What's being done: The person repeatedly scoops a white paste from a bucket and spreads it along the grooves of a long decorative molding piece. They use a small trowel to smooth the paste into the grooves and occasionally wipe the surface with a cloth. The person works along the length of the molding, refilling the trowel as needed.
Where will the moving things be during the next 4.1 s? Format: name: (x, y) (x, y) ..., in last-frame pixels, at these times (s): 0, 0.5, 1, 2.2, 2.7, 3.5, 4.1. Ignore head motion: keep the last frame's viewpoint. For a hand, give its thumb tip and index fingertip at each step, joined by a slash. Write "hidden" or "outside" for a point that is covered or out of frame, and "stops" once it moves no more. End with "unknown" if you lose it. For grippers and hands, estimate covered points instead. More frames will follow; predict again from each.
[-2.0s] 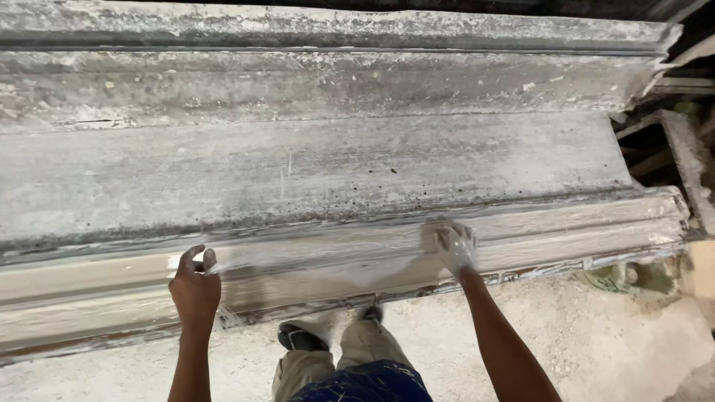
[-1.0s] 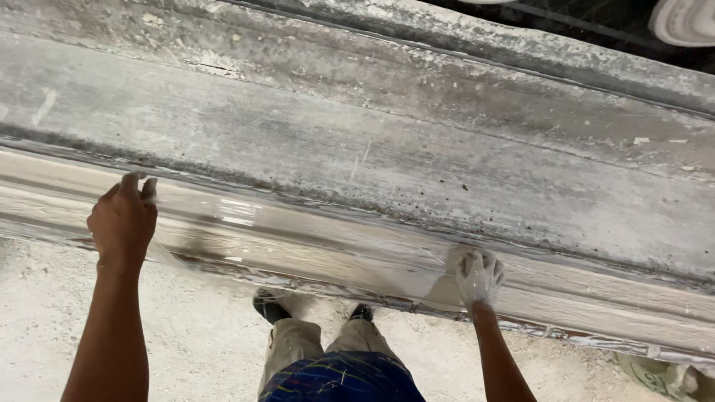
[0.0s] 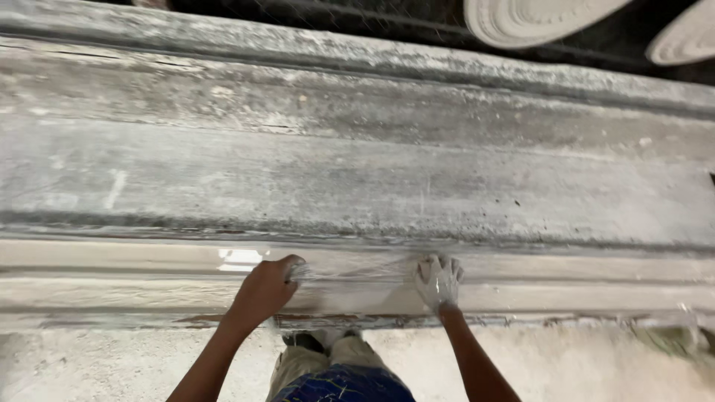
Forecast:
bunch of thin white fiber strands: (360, 271) (348, 276) (266, 266) (138, 271) (104, 261) (57, 271) (1, 274)
left hand: (296, 284)/(300, 266) (263, 273)/(263, 268) (152, 252)/(151, 228) (31, 257)/(30, 252) (13, 251)/(40, 236) outside/(3, 255) outside
right hand: (417, 272)/(428, 261) (419, 273)/(430, 260) (389, 270)/(395, 263) (291, 266)/(298, 259) (246, 265)/(257, 259) (120, 269)/(119, 262) (29, 269)/(25, 262)

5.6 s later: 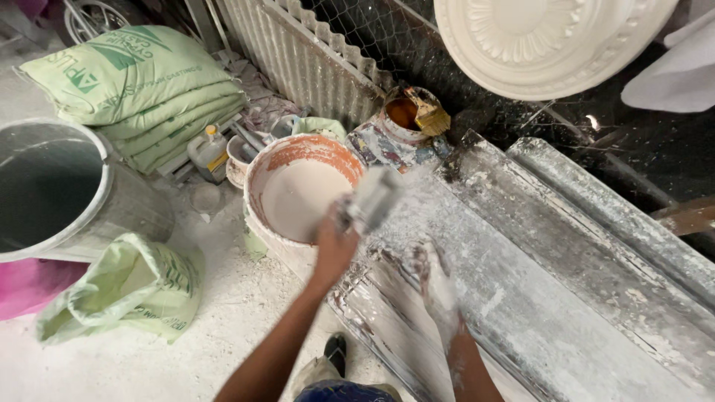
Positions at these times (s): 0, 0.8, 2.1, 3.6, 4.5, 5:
small gray plastic scoop: (375, 199) (321, 204) (391, 277) (527, 395) outside outside
left hand: (361, 216)/(355, 194) (319, 196)/(313, 188) (381, 268)/(385, 258) (535, 392)/(532, 373) outside outside
right hand: (430, 247)/(424, 239) (457, 320)/(455, 313) (467, 384)/(468, 372) outside outside outside

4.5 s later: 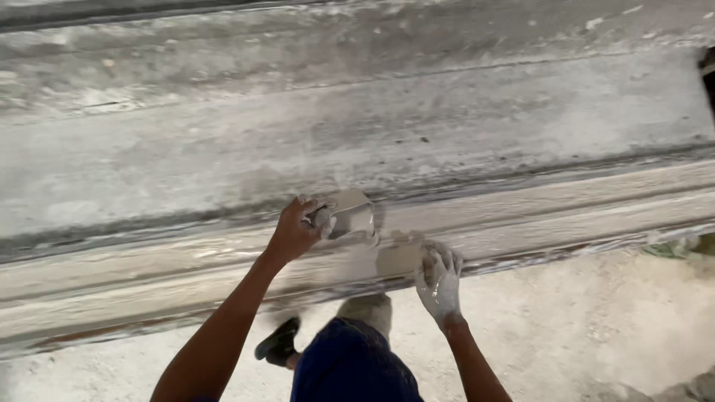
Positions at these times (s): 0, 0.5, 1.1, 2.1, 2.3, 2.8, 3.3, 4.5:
small gray plastic scoop: (347, 214) (489, 189) (648, 155) outside (642, 163) (453, 201) (355, 211) outside
left hand: (334, 216)/(331, 198) (481, 201)/(473, 185) (649, 174)/(629, 158) outside/(709, 152) (657, 179)/(629, 170) (472, 215)/(456, 205) (381, 226)/(366, 215) outside
right hand: (419, 266)/(423, 248) (562, 232)/(567, 206) (692, 190)/(695, 164) outside (694, 188)/(702, 158) (584, 207)/(577, 177) (426, 223)/(412, 198) (122, 249)/(119, 223)

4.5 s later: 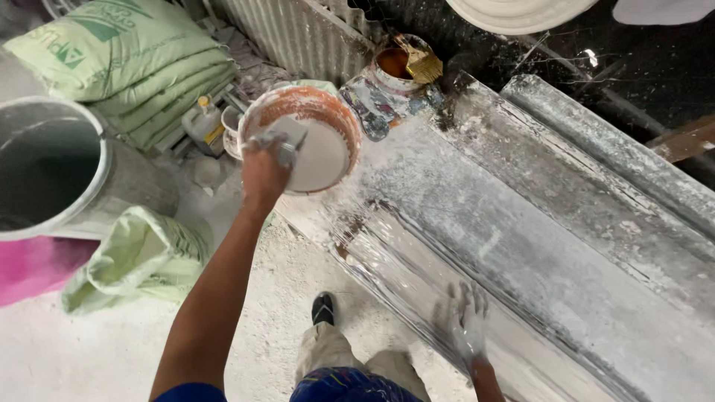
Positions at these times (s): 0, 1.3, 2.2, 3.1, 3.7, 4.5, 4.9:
small gray plastic scoop: (285, 140) (361, 173) (356, 242) (476, 316) outside outside outside
left hand: (288, 160)/(284, 136) (337, 174)/(341, 169) (340, 240)/(342, 226) (458, 307)/(464, 287) (571, 395)/(571, 366) outside outside
right hand: (453, 304)/(464, 282) (488, 352)/(487, 342) (474, 391)/(492, 379) outside outside outside outside

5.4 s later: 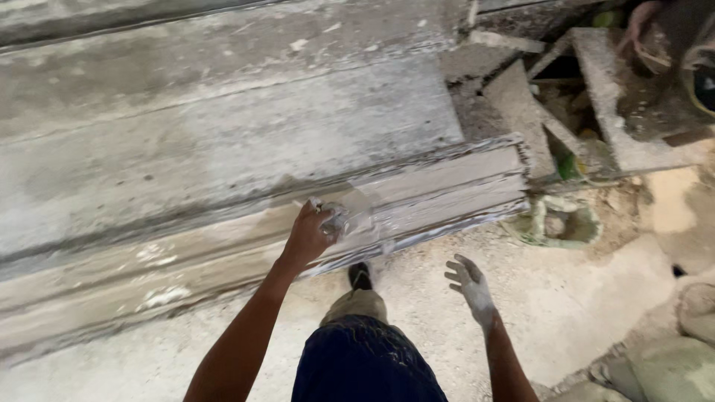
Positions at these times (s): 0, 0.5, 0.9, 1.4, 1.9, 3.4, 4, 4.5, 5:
small gray plastic scoop: (350, 219) (472, 185) (536, 172) (567, 165) (452, 187) outside outside outside outside
left hand: (339, 233)/(332, 212) (453, 218)/(444, 199) (512, 206)/(503, 187) (548, 204)/(531, 183) (450, 213)/(429, 204) outside outside outside outside
right hand: (459, 266)/(455, 257) (538, 225)/(535, 219) (554, 201)/(540, 191) (540, 199)/(542, 197) (592, 149)/(586, 153) (86, 244)/(82, 233) outside outside outside

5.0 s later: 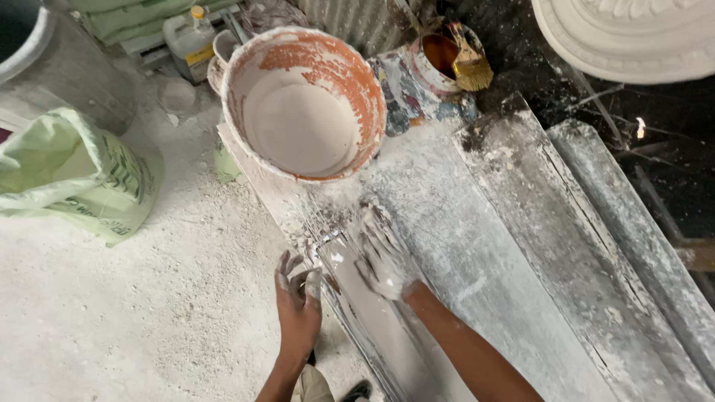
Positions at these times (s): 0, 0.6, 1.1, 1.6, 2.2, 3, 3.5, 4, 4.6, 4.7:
small gray plastic scoop: (370, 169) (387, 169) hidden hidden hidden hidden hidden hidden hidden hidden
left hand: (315, 275)/(288, 251) (386, 353)/(351, 318) outside outside outside outside outside outside outside outside
right hand: (360, 264)/(360, 231) (414, 345)/(412, 313) outside outside outside outside outside outside outside outside

